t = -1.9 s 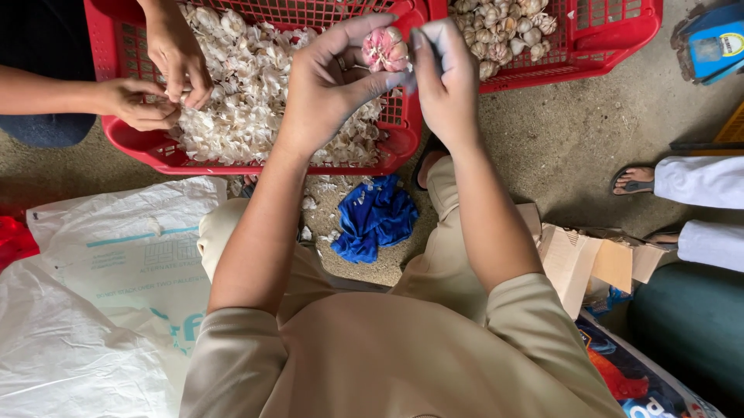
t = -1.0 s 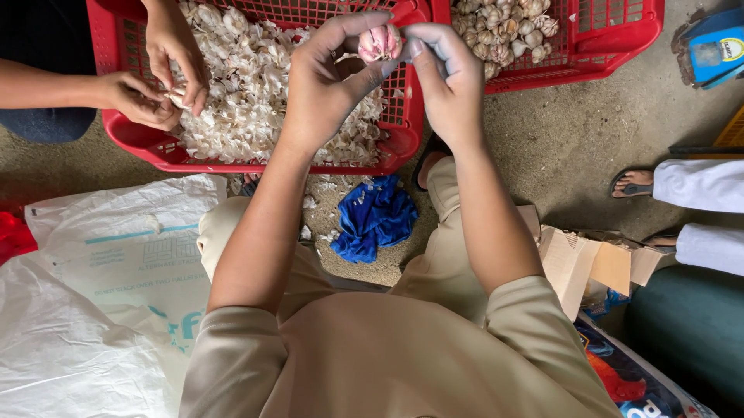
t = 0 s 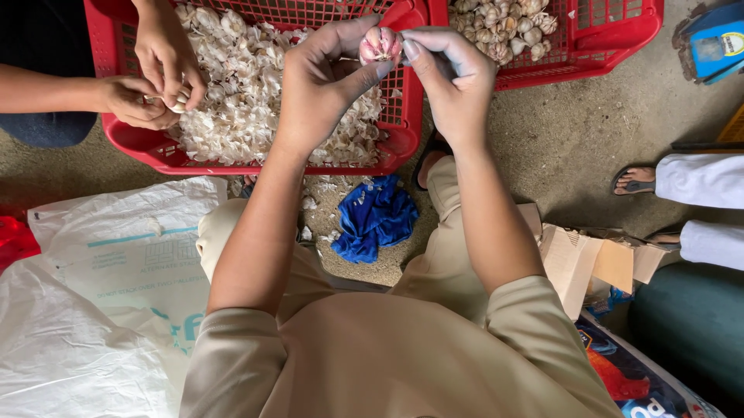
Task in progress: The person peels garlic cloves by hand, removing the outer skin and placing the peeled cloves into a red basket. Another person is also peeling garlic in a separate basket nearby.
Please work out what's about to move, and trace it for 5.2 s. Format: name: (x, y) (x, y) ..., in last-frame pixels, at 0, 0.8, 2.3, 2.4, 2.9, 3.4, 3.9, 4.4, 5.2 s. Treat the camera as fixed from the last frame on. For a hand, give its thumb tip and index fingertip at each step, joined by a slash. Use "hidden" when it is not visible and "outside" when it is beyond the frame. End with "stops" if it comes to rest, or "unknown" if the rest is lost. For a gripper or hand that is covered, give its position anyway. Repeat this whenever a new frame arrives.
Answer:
left hand: (390, 67)/(378, 23) (391, 66)/(376, 23) (385, 62)/(388, 73) unknown
right hand: (406, 48)/(404, 36) (421, 36)/(423, 32) (389, 76)/(391, 49) unknown

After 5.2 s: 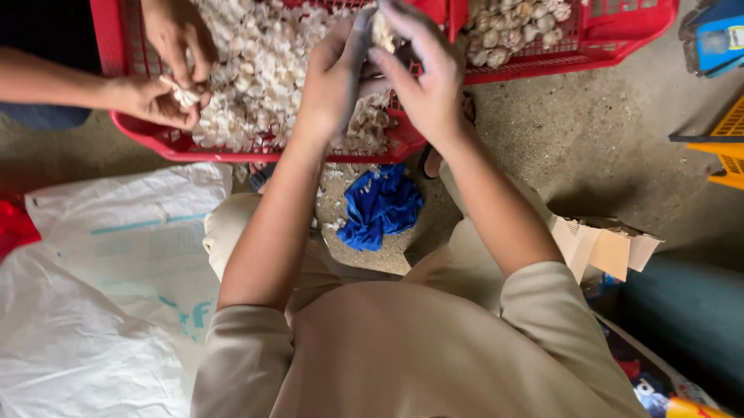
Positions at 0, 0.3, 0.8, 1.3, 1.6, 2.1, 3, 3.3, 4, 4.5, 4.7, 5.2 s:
cream garlic bulb: (385, 31) (402, 47) (395, 68) (386, 51) (381, 46) (383, 46) (381, 56) (385, 58) (407, 60) (385, 57) (388, 57) (392, 55)
left hand: (362, 28)/(380, 20) (390, 42)/(399, 30) (385, 38)/(396, 63) (367, 31)/(388, 34) (367, 33)/(386, 35) (387, 39)/(395, 59) (396, 50)/(399, 60) (370, 39)/(376, 55) (398, 53)/(402, 33) (377, 44)/(378, 49) (378, 46)/(364, 70) (376, 40)/(360, 66)
right hand: (373, 51)/(385, 14) (400, 62)/(416, 45) (404, 74)/(404, 109) (447, 35)/(445, 42) (426, 47)/(427, 68) (400, 65)/(397, 75) (402, 66)/(395, 76) (409, 61)/(403, 73) (455, 21)/(459, 29) (402, 58)/(404, 46) (399, 58)/(405, 58) (406, 64)/(416, 63)

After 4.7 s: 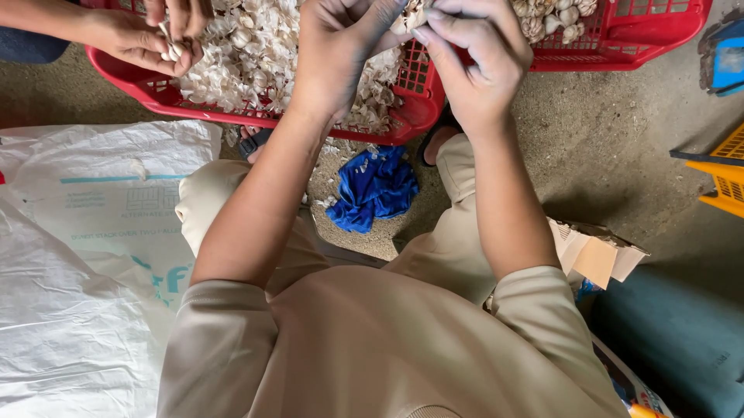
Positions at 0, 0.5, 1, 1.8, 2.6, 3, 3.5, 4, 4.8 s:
cream garlic bulb: (410, 15) (415, 13) (407, 16) (420, 5) (397, 14) (387, 22) (382, 20) (372, 16) (392, 32)
left hand: outside/(380, 27) outside/(377, 22) outside/(397, 10) outside outside outside/(387, 15) outside/(349, 21) outside/(370, 4) outside/(392, 15)
right hand: (422, 18)/(430, 18) (430, 26)/(441, 26) (421, 28)/(423, 30) (433, 14)/outside outside (398, 36)/(404, 22) (396, 40)/(405, 40) (398, 49)/(409, 49) (409, 19)/(410, 36)

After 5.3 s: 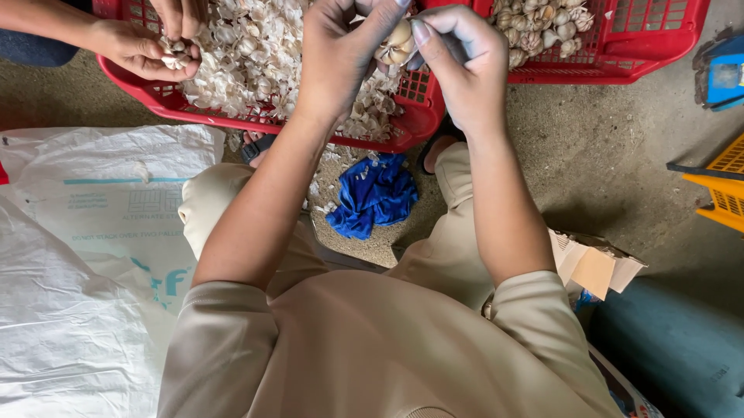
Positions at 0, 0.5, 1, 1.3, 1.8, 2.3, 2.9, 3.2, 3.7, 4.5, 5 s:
cream garlic bulb: (395, 41) (389, 16) (405, 24) (404, 16) (404, 21) (408, 19) (409, 16) (412, 13) (401, 25) (399, 21) (392, 8)
left hand: outside/(397, 31) outside (398, 3)/(396, 10) (398, 5)/(398, 1) (408, 11)/(408, 6) (396, 8)/outside (400, 8)/outside (390, 6)/outside (411, 16)/(406, 6) (386, 6)/outside outside
right hand: (416, 31)/(411, 33) (431, 21)/(414, 10) (439, 17)/(432, 46) (417, 30)/(413, 8) (430, 25)/(421, 25) (425, 24)/(425, 11) (426, 16)/(435, 14) (455, 4)/outside (428, 19)/(420, 25) (437, 10)/(431, 10) (414, 28)/(413, 10)

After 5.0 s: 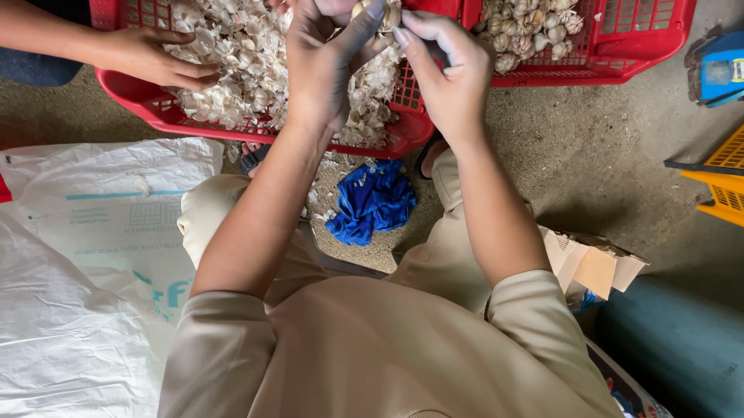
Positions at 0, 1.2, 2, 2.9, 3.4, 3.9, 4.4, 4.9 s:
cream garlic bulb: (379, 17) (392, 13) (398, 13) (403, 20) (408, 11) (406, 2) (417, 8) (411, 16)
left hand: (376, 9)/(363, 7) (389, 11)/(371, 3) (384, 8)/outside (398, 23)/outside (396, 23)/outside (404, 29)/outside (410, 36)/outside (408, 35)/outside
right hand: (402, 35)/(400, 19) (416, 23)/(418, 8) (449, 5)/(432, 12) (432, 12)/(432, 17) (444, 14)/(438, 5) (428, 20)/(440, 8) (463, 1)/outside (441, 20)/(438, 12)

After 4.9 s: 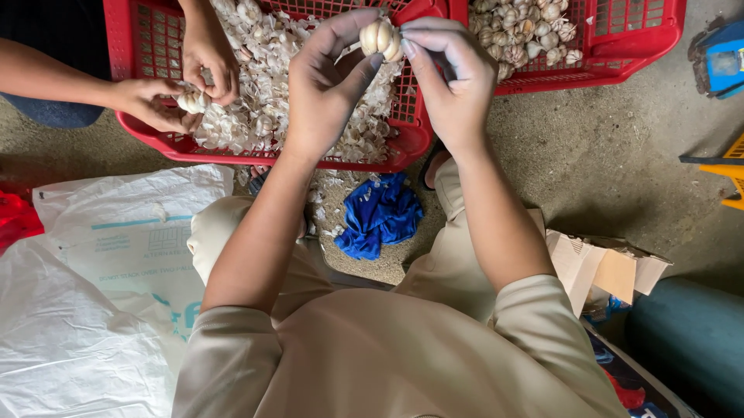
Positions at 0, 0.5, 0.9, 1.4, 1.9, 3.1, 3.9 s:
cream garlic bulb: (381, 41) (376, 39) (388, 46) (382, 40) (396, 54) hidden hidden
left hand: (381, 58)/(374, 16) (376, 54)/(374, 17) (379, 53)/(382, 17) (365, 48)/(374, 14) (408, 78)/(393, 30) (285, 22)/(287, 20) (374, 58)/(355, 10)
right hand: (408, 42)/(405, 35) (402, 52)/(400, 39) (412, 50)/(406, 36) (424, 39)/(429, 28) (413, 51)/(405, 44) (328, 108)/(297, 89) (374, 36)/(372, 21)

